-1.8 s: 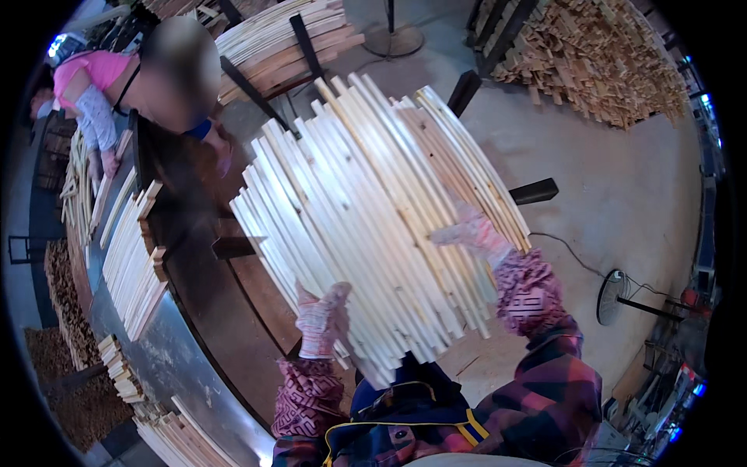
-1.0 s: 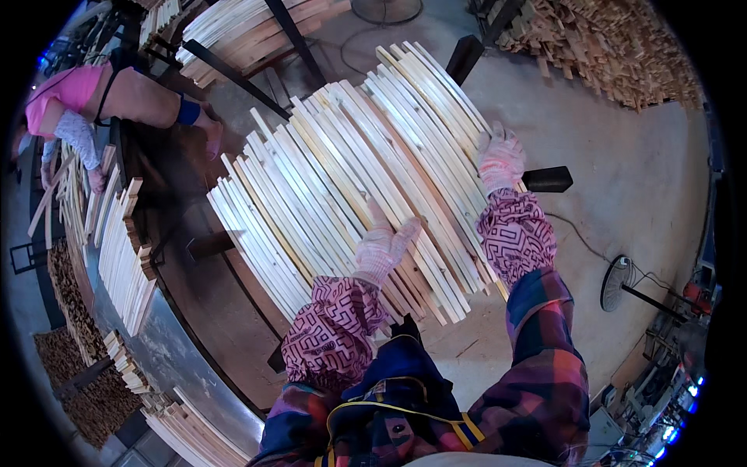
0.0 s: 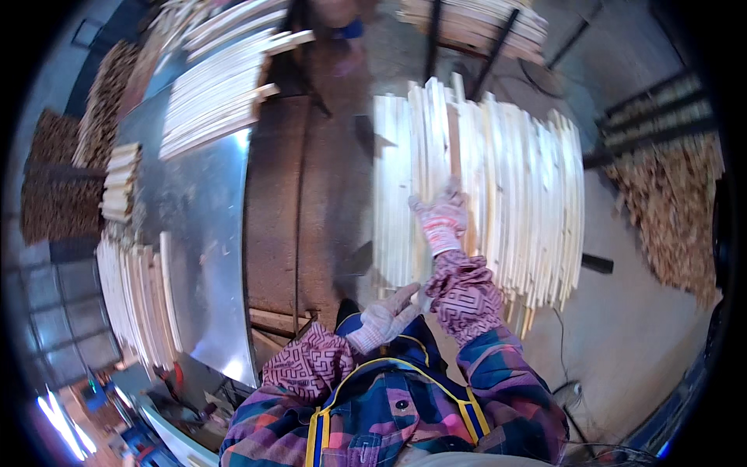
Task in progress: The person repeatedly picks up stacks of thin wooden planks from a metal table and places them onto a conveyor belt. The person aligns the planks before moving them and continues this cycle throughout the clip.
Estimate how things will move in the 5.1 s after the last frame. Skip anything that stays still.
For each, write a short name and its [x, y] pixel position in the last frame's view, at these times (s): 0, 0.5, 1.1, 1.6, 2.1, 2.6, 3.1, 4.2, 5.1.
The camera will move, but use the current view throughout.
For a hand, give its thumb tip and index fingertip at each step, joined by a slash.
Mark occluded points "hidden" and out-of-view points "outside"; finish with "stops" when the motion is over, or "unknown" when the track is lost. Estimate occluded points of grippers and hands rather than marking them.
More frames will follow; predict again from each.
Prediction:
flat bundle of pale wooden strips: [216, 93] [216, 93] [212, 75] [212, 106] [216, 145] [248, 275] [235, 412] [211, 427] [215, 443]
left hand: [414, 310]/[412, 287] [295, 281]/[287, 261] [239, 187]/[236, 184] [214, 146]/[202, 159] [210, 192]/[204, 187] [249, 315]/[246, 294] [266, 445]/[249, 430] [252, 461]/[245, 464] [234, 457]/[223, 455]
right hand: [412, 202]/[454, 177] [418, 161]/[447, 137] [258, 66]/[259, 55] [267, 62]/[284, 55] [258, 101]/[261, 84] [332, 230]/[331, 208] [270, 357]/[247, 336] [170, 369]/[158, 362] [196, 409]/[189, 397]

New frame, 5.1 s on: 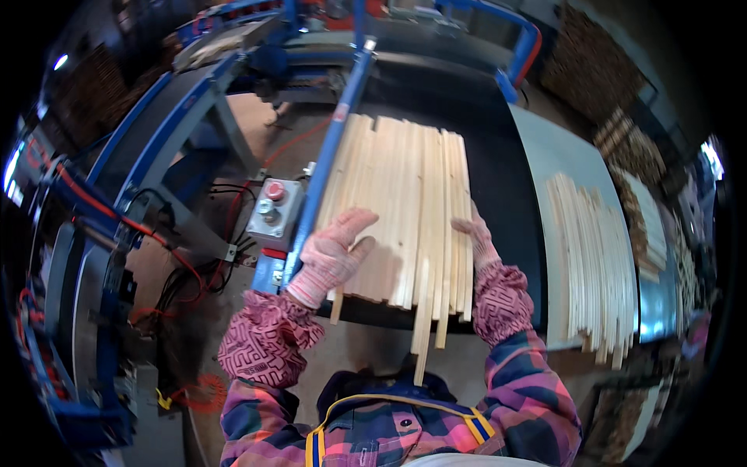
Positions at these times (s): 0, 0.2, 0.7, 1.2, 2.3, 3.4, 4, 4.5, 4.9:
flat bundle of pale wooden strips: [397, 216] [403, 212] [385, 206] stops
batch of uneven wooden strips: [578, 263] [578, 263] [578, 263] [559, 264] [465, 233] [460, 88] stops
left hand: [367, 244]/[367, 217] [370, 228]/[358, 201] [512, 311]/[523, 275] [547, 330]/[548, 282] [481, 256]/[458, 223] [476, 247]/[449, 223] [275, 210]/[250, 197] [513, 228]/[508, 196] [624, 289]/[609, 266]
right hand: [464, 215]/[460, 198] [450, 216]/[473, 213] [629, 308]/[630, 303] [601, 308]/[601, 310] [606, 278]/[614, 260] [593, 259]/[594, 255] [597, 279]/[602, 280] [640, 272]/[643, 273] [634, 279]/[633, 283]

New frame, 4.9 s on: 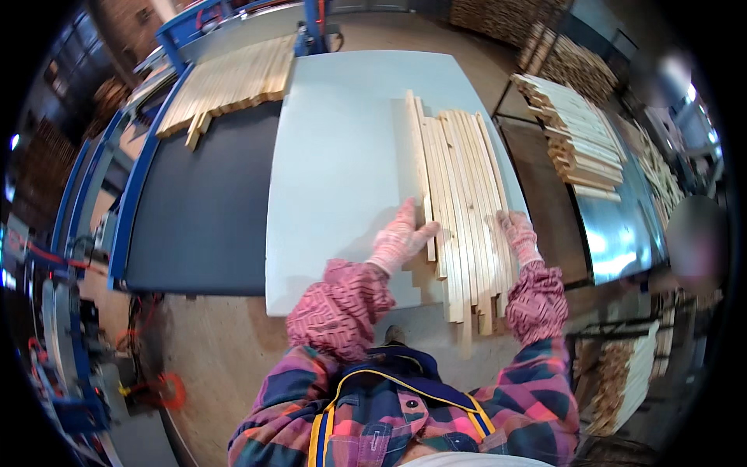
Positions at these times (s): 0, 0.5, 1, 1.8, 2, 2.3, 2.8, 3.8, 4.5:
small bundle of wooden strips: [465, 210] [374, 236] [373, 231] [410, 161] stops
left hand: [437, 231]/[408, 202] [344, 256]/[311, 234] [356, 198]/[325, 174] [585, 191]/[578, 177] [586, 180]/[585, 161] [586, 169]/[584, 160] [549, 123]/[539, 134] [559, 124]/[554, 130] [566, 139]/[565, 135]
right hand: [496, 212]/[505, 218] [393, 245]/[415, 229] [510, 301]/[504, 290] [588, 240]/[586, 237] [591, 212]/[588, 210] [583, 189]/[585, 192] [587, 186]/[581, 197] [593, 195]/[585, 205] [599, 200]/[591, 201]

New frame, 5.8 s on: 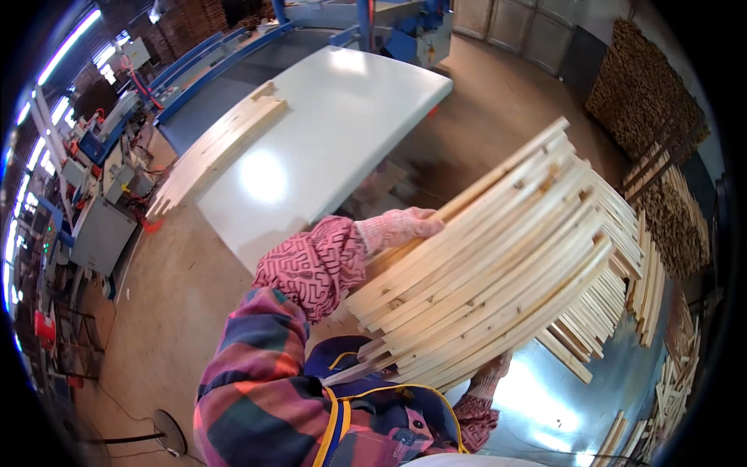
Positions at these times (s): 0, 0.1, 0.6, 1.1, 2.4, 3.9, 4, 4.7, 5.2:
small bundle of wooden strips: [216, 146] [216, 146] [216, 146] [245, 179] [216, 101] [237, 118] stops
stack of knotty wooden strips: [479, 269] [468, 251] [416, 241] [372, 218] [257, 126] [294, 140] [299, 144] [286, 135] [270, 125]
left hand: [443, 225]/[440, 218] [415, 220]/[413, 214] [352, 202]/[360, 196] [298, 170]/[281, 165] [238, 127]/[244, 116] [295, 145]/[291, 127] [294, 147]/[292, 129] [335, 176]/[342, 156] [328, 166]/[326, 148]
right hand: [510, 348]/[501, 336] [511, 326]/[503, 314] [467, 259]/[466, 257] [446, 253]/[443, 251] [298, 147]/[315, 149] [329, 173]/[358, 169] [329, 173]/[360, 168] [334, 179]/[369, 187] [350, 193]/[382, 201]

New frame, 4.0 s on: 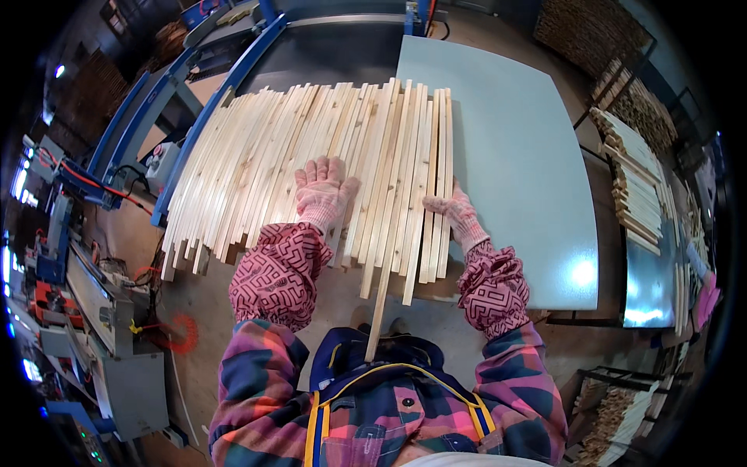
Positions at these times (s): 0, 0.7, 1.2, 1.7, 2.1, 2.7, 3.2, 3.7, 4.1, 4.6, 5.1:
stack of knotty wooden strips: [362, 175] [350, 170] [314, 165] stops
narrow bunch of wooden strips: hidden [422, 178] [437, 183] [453, 196] [454, 195] [451, 192] [449, 189] [457, 179] [439, 165] stops
single tan wooden plank: hidden hidden [474, 183] [497, 195] [490, 195] [505, 195] [518, 195] [517, 216] [507, 209] [464, 189] [438, 162]
left hand: [353, 181]/[331, 158] [441, 202]/[432, 172] [424, 192]/[402, 169] [375, 179]/[381, 169] [425, 184]/[407, 176] [382, 174]/[374, 164] [265, 145]/[246, 130] [164, 162]/[156, 156] [239, 134]/[226, 119] [521, 250]/[489, 212] [482, 235]/[495, 215]
right hand: [427, 200]/[445, 179] [438, 205]/[468, 197] [455, 212]/[483, 206] [477, 217]/[506, 206] [475, 216]/[507, 205] unknown

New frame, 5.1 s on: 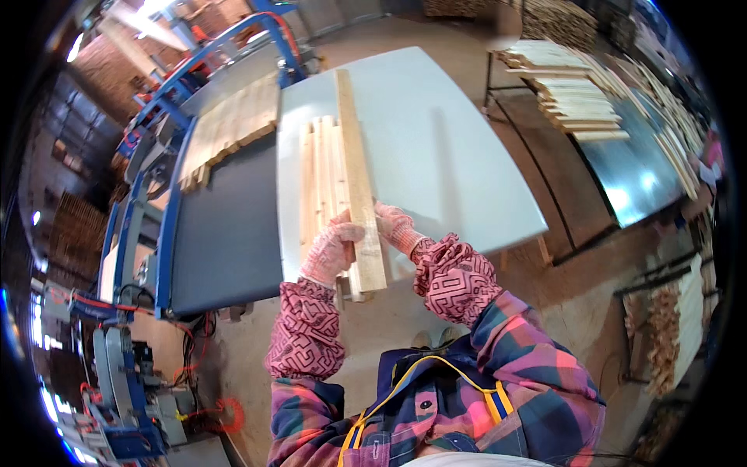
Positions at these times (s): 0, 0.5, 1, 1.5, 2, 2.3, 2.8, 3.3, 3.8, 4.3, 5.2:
single tan wooden plank: [358, 181] [577, 208] [617, 230] [650, 122] [629, 90] [629, 90] [629, 90] hidden hidden hidden hidden
stack of thin wooden strips: [578, 105] [578, 105] [578, 105] [578, 105] [578, 105] [578, 105] [572, 108] [591, 123] [587, 136] [593, 128] [605, 152]
left hand: [360, 229]/[370, 208] [574, 265]/[570, 254] [634, 261]/[631, 256] [611, 219]/[603, 218] [565, 150]/[562, 151] [528, 96]/[521, 96] [528, 88]/[521, 96] [561, 119]/[555, 127] [552, 112]/[550, 111] [568, 116]/[561, 110] [583, 143]/[568, 130]
right hand: [363, 211]/[368, 211] [587, 279]/[581, 284] [625, 262]/[620, 267] [666, 146]/[669, 155] [615, 181]/[617, 184] [600, 158]/[600, 160] [586, 144]/[591, 156] [615, 164]/[612, 167] [611, 161]/[613, 168] [618, 155]/[619, 159] [633, 193]/[633, 194]

